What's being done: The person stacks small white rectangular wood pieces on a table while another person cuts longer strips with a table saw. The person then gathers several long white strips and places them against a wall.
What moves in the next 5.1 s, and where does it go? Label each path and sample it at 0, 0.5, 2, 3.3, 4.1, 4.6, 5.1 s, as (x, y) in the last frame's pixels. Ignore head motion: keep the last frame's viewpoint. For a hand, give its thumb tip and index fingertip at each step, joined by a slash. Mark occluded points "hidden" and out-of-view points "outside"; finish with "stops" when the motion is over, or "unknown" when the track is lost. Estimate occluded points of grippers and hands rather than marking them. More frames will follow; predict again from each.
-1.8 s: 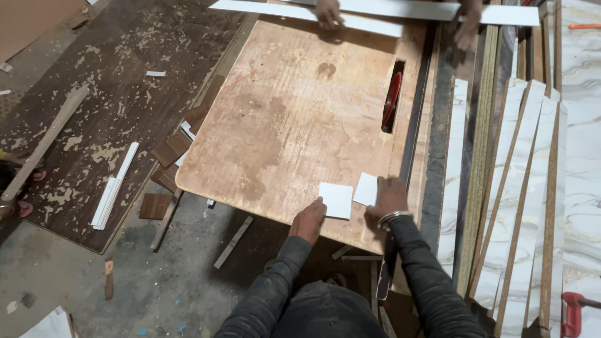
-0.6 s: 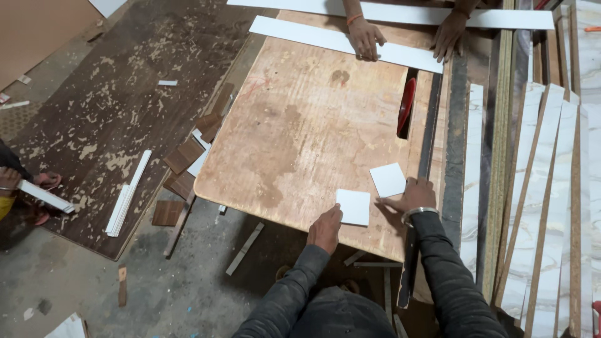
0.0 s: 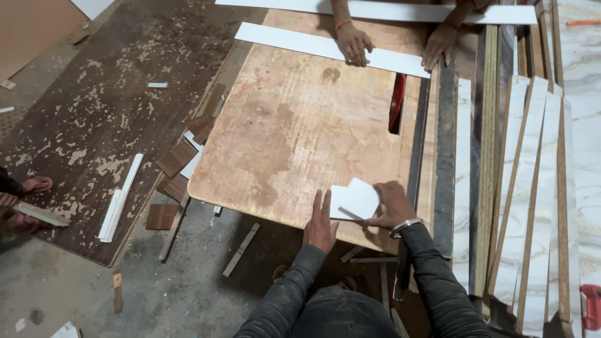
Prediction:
small white wood square: (359, 199) (344, 203) (344, 203) hidden hidden hidden hidden
small white wood square: hidden hidden (382, 187) (344, 203) stops
small white wood square: hidden hidden hidden hidden (411, 116) (398, 168) (373, 190)
left hand: (338, 221)/(329, 188) (336, 217)/(342, 201) (338, 218)/(340, 202) (338, 216)/(337, 199) (335, 217)/(335, 201) (336, 217)/(335, 201) (340, 217)/(331, 190)
right hand: (360, 228)/(369, 186) (356, 215)/(368, 177) (370, 206)/(393, 176) (359, 205)/(372, 184) (398, 178)/(421, 159) (381, 196)/(399, 151) (359, 206)/(378, 171)

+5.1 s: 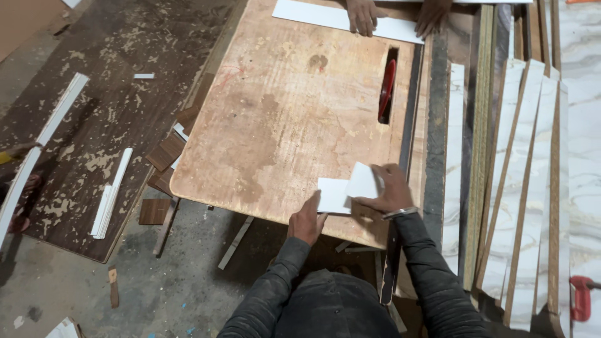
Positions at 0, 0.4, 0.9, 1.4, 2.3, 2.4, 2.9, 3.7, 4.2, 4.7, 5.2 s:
small white wood square: (362, 182) (334, 194) (334, 194) (334, 194) (334, 194) (334, 194) (334, 194) (334, 194) (334, 194) (334, 194) hidden
small white wood square: hidden hidden hidden hidden hidden (406, 79) (406, 79) (372, 166) (363, 183) (373, 183) (334, 194)
right hand: (349, 199)/(368, 162) (336, 204)/(360, 168) (392, 175)/(407, 161) (383, 181)/(393, 172) (379, 188)/(390, 179) (380, 187)/(391, 178) (374, 169)/(394, 141) (361, 185)/(380, 150) (356, 204)/(360, 157) (358, 202)/(387, 170) (340, 196)/(354, 173)

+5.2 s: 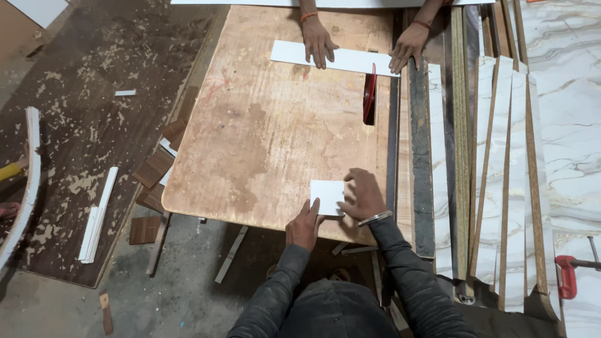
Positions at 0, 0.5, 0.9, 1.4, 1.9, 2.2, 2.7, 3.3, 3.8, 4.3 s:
small white wood square: hidden (383, 115) (377, 160) (364, 180) (329, 195) stops
small white wood square: hidden hidden hidden hidden hidden hidden hidden hidden (380, 141) (363, 181)
right hand: (333, 198)/(344, 174) (371, 175)/(388, 155) (359, 187)/(376, 142) (347, 195)/(371, 165) (332, 192)/(350, 164) (329, 208)/(342, 183) (350, 196)/(362, 174) (386, 187)/(397, 176) (360, 181)/(378, 154) (349, 200)/(371, 158)

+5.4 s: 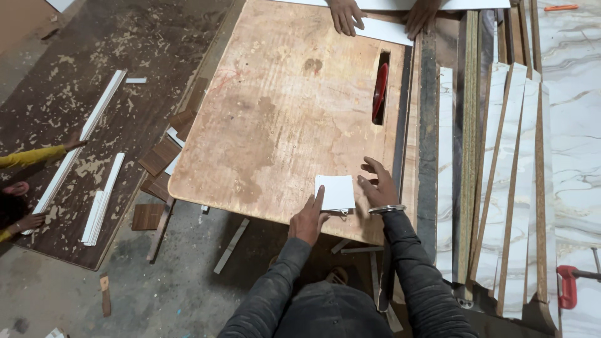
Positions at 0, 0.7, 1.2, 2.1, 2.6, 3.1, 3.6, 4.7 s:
small white wood square: hidden hidden hidden (379, 157) (366, 183) (375, 175) (332, 194) (332, 194)
left hand: (332, 214)/(323, 180) (316, 211)/(327, 186) (312, 214)/(324, 188) (318, 213)/(325, 188) (321, 212)/(328, 186) (331, 210)/(322, 181) stops
right hand: (355, 173)/(364, 151) (380, 170)/(392, 153) (379, 172)/(389, 157) (355, 183)/(375, 175) (358, 202)/(382, 170) (365, 188)/(390, 157) (343, 196)/(359, 161) (356, 195)/(372, 166)

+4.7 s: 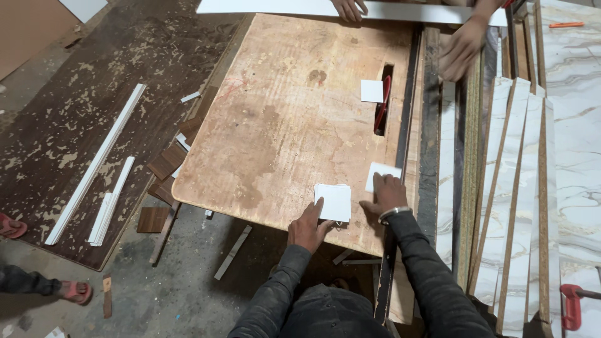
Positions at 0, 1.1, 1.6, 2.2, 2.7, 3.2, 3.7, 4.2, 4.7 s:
stack of small white wood squares: (332, 203) (332, 203) (334, 201) (326, 207) (324, 214) (324, 212) (323, 211) (321, 211) (317, 211)
small white wood square: (383, 177) (354, 196) hidden hidden hidden hidden hidden hidden hidden
left hand: (335, 219)/(322, 192) (329, 222)/(320, 189) (338, 201)/(308, 189) (326, 216)/(316, 186) (319, 223)/(313, 189) (318, 224)/(315, 198) (317, 221)/(313, 199) (315, 223)/(310, 201) (313, 224)/(307, 202)
right hand: (357, 204)/(374, 177) (344, 216)/(356, 174) (327, 205)/(344, 194) (321, 217)/(329, 191) (324, 223)/(334, 187) (325, 223)/(338, 192) (326, 221)/(339, 193) (327, 224)/(340, 197) (333, 228)/(346, 204)

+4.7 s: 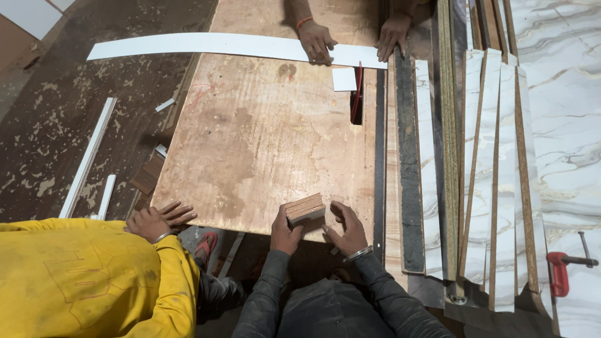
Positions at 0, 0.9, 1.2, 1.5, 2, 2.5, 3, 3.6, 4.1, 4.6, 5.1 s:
stack of small white wood squares: (304, 208) (301, 208) (302, 208) (302, 208) (303, 207) (316, 210) stops
small white wood square: hidden (370, 117) (367, 146) (360, 185) (346, 203) hidden hidden hidden hidden hidden hidden
left hand: (302, 222)/(293, 201) (299, 221)/(292, 200) (299, 220)/(291, 199) (300, 219)/(290, 200) (304, 216)/(294, 203) (302, 228)/(301, 187) (308, 230)/(304, 187) (312, 224)/(309, 201) stops
right hand: (321, 224)/(332, 198) (353, 186)/(365, 170) (351, 182)/(365, 159) (339, 213)/(352, 197) (343, 210)/(355, 191) (331, 197)/(316, 192) (323, 189)/(319, 181) (339, 186)/(328, 181) (371, 188)/(371, 183) (369, 188)/(372, 182) (355, 177)/(369, 160)

